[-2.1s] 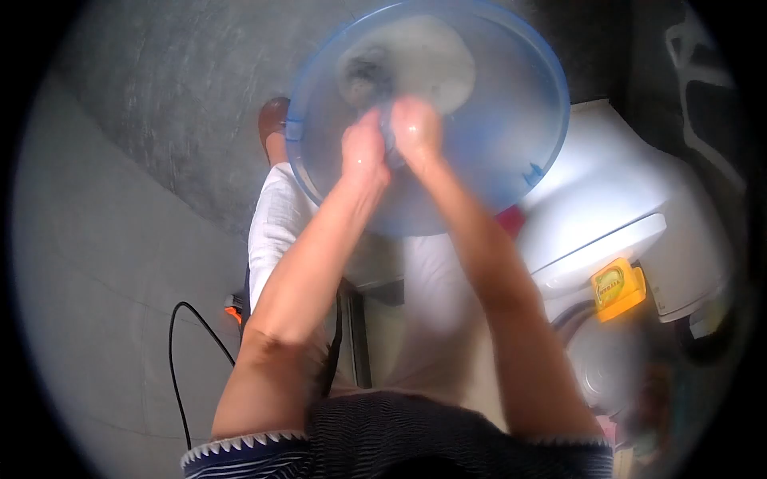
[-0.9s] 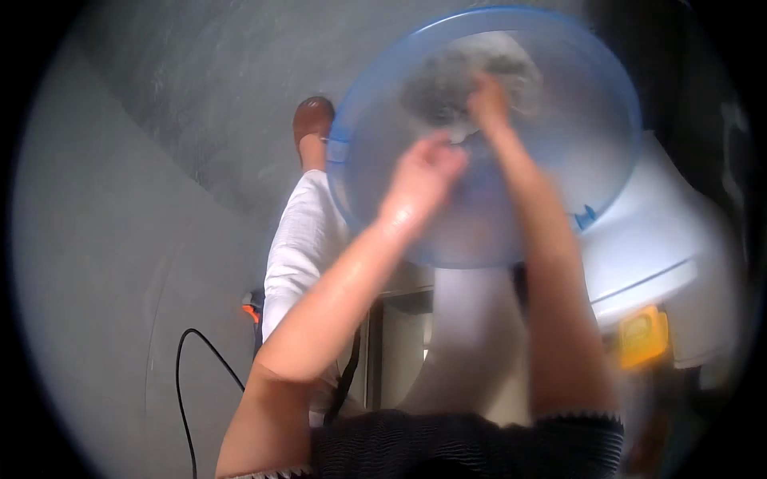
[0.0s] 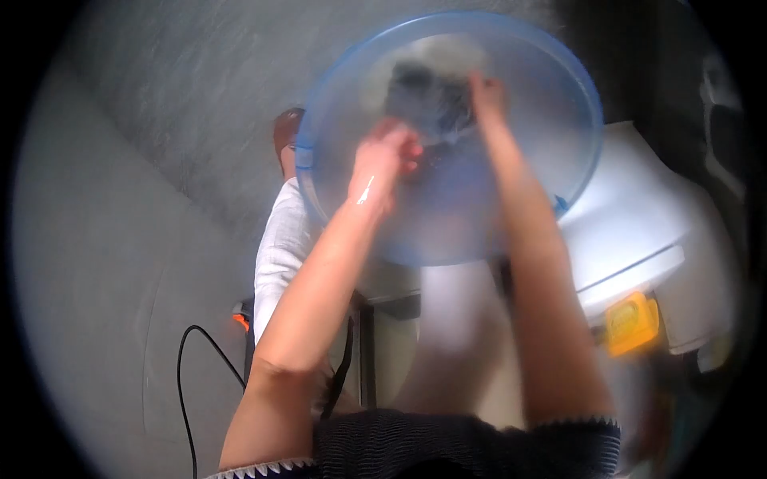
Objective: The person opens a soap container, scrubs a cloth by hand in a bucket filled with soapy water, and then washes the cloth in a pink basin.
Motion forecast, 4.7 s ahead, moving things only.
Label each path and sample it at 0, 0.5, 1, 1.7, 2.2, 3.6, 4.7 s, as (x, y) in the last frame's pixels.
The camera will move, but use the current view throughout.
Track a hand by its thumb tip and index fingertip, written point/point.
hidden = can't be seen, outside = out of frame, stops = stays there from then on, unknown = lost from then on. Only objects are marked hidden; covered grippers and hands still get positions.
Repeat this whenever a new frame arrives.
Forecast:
blue cloth: (434, 108) (408, 123) (409, 150) (418, 136) (416, 145) (432, 86) (483, 238)
left hand: (409, 134)/(405, 130) (390, 124)/(399, 130) (399, 136)/(403, 140) (393, 122)/(401, 132) (398, 130)/(399, 134) (403, 131)/(392, 124) (452, 277)/(486, 233)
right hand: (465, 78)/(465, 86) (423, 128)/(424, 117) (409, 105)/(415, 112) (421, 168)/(409, 155) (427, 88)/(428, 93) (444, 105)/(447, 96) (479, 122)/(441, 109)

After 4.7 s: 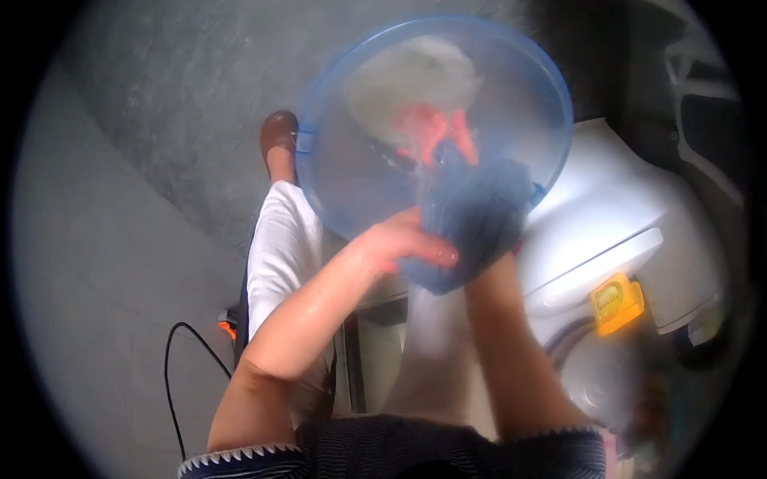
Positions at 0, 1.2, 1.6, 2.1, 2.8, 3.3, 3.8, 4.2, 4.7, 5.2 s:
blue cloth: (470, 218) (460, 204) (436, 187) (334, 156) (198, 182) (228, 147) (239, 143) (249, 144) (235, 140) (228, 137)
translucent blue bucket: (434, 129) (434, 129) (434, 129) (434, 129) (419, 13) outside outside outside outside outside
left hand: (445, 250)/(472, 212) (447, 188)/(470, 204) (445, 206)/(445, 190) (362, 211)/(320, 178) (211, 194)/(203, 175) (237, 177)/(229, 155) (244, 170)/(247, 151) (259, 171)/(253, 151) (232, 160)/(239, 143) (217, 159)/(227, 140)
right hand: (461, 115)/(425, 105) (504, 145)/(457, 109) (408, 112)/(417, 117) (406, 167)/(407, 157) (437, 160)/(425, 140) unknown

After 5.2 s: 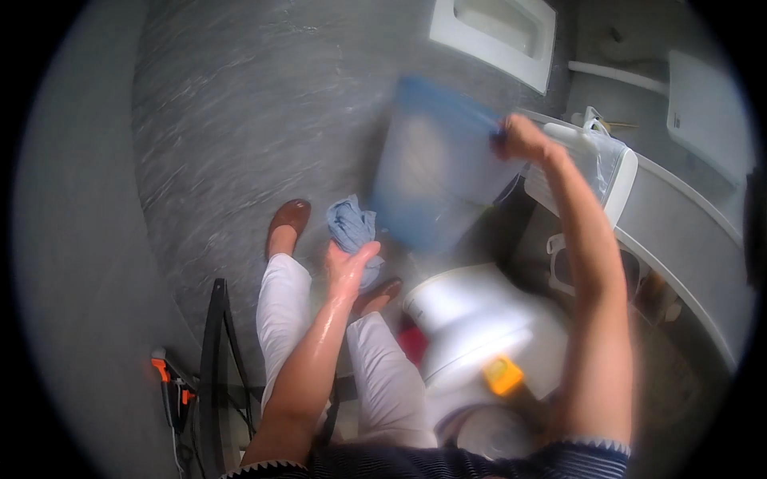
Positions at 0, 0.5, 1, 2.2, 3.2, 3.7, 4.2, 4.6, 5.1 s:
blue cloth: (354, 228) (353, 228) (352, 228) (332, 234) (429, 246) stops
translucent blue bucket: (446, 163) (465, 146) (500, 167) (436, 238) (443, 240) stops
pink bucket: (411, 342) (411, 342) (411, 342) (411, 342) (411, 342) (411, 342) (401, 334) (381, 339) (328, 334)
left hand: (375, 244)/(358, 230) (369, 245)/(355, 232) (366, 241)/(353, 227) (399, 261)/(385, 248) (426, 335)/(434, 316) (382, 382)/(383, 368) (410, 389)/(408, 382) (400, 393)/(398, 390) (372, 389)/(369, 386)
right hand: (505, 146)/(500, 145) (547, 86)/(532, 94) (539, 91)/(537, 103) (429, 281)/(426, 275) (415, 429)/(412, 425) (406, 408)/(413, 402) (397, 399)/(406, 395) (382, 404)/(392, 396) (403, 406)/(402, 404)

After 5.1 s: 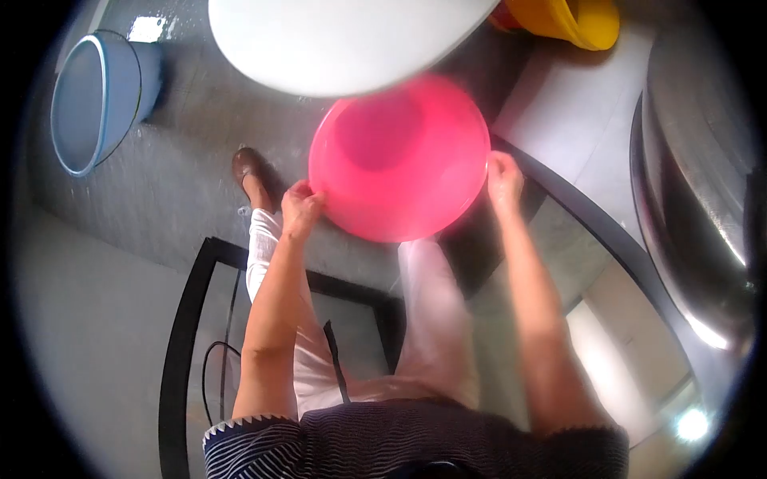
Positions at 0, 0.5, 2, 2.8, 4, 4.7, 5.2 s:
pink bucket: (399, 158) (334, 179) (320, 168) (243, 191) (112, 193) stops
left hand: (325, 188)/(322, 187) (271, 233)/(273, 230) (166, 335)/(161, 331) (188, 351)/(183, 346) (98, 265)/(99, 264) (80, 261)/(82, 260) (71, 257)/(74, 254)
right hand: (488, 157)/(488, 154) (394, 101)/(390, 110) (332, 193)/(336, 215) (210, 253)/(218, 255) (36, 244)/(41, 227) unknown

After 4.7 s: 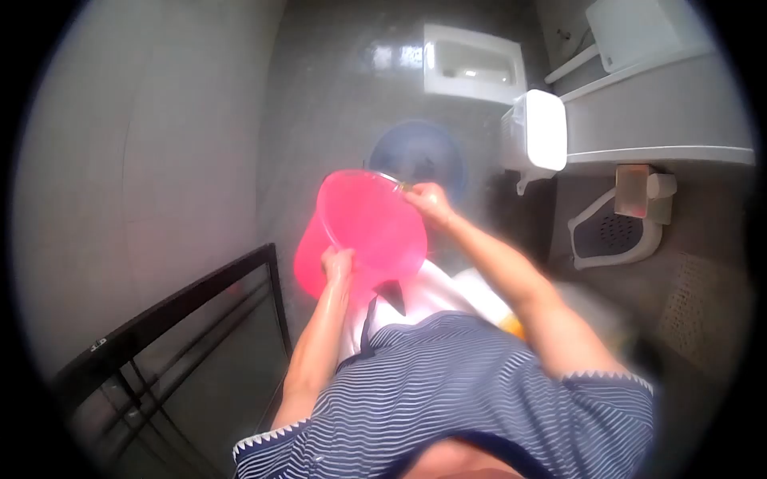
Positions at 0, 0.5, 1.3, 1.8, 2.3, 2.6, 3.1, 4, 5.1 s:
blue cloth: (422, 180) (422, 180) (422, 180) (422, 180) (422, 180) (422, 180) (422, 180) (451, 167) (443, 155)
pink bucket: (362, 234) (360, 227) (326, 217) (302, 215) (296, 226) stops
left hand: (351, 250)/(348, 246) (354, 240)/(350, 235) (276, 267)/(275, 265) (302, 318)/(305, 314) (269, 274)/(274, 277) (301, 250)/(295, 248) (429, 189)/(428, 187) (440, 142)/(441, 150) (437, 142)/(441, 147)
right hand: (405, 196)/(409, 201) (412, 190)/(416, 198) (275, 234)/(285, 236) (267, 241)/(274, 240) (333, 254)/(337, 254) (447, 216)/(444, 216) (447, 184)/(443, 173) (447, 148)/(454, 151) (443, 132)/(448, 137)

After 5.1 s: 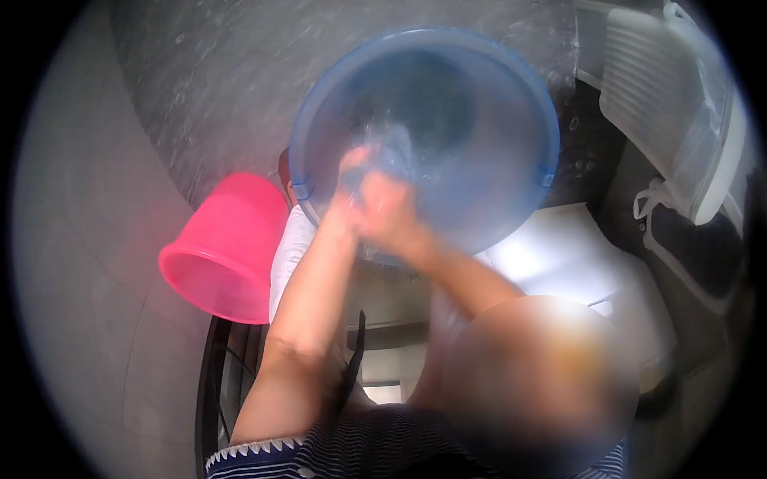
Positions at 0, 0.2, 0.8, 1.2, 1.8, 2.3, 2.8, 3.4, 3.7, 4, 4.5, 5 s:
blue cloth: (381, 162) (385, 162) (414, 112) (398, 166) (391, 160) (413, 117) (393, 151) (396, 154) (403, 172) (403, 187) (394, 142) (432, 125)
left hand: (366, 142)/(376, 147) (375, 147)/(382, 149) (379, 134)/(366, 128) (364, 128)/(374, 132) (376, 136)/(378, 131) (376, 137)/(365, 133) (370, 152)/(368, 132) (368, 130)/(380, 130) (391, 143)/(402, 151) (394, 148)/(409, 157) (339, 120)/(353, 109) (378, 143)/(373, 140)
right hand: (356, 187)/(371, 186) (385, 137)/(396, 147) (418, 121)/(434, 107) (374, 206)/(382, 189) (413, 122)/(417, 130) (421, 108)/(421, 103) (411, 138)/(416, 142) (400, 121)/(404, 122) (399, 121)/(399, 134) (396, 126)/(396, 136) (425, 192)/(408, 179) (428, 107)/(431, 101)

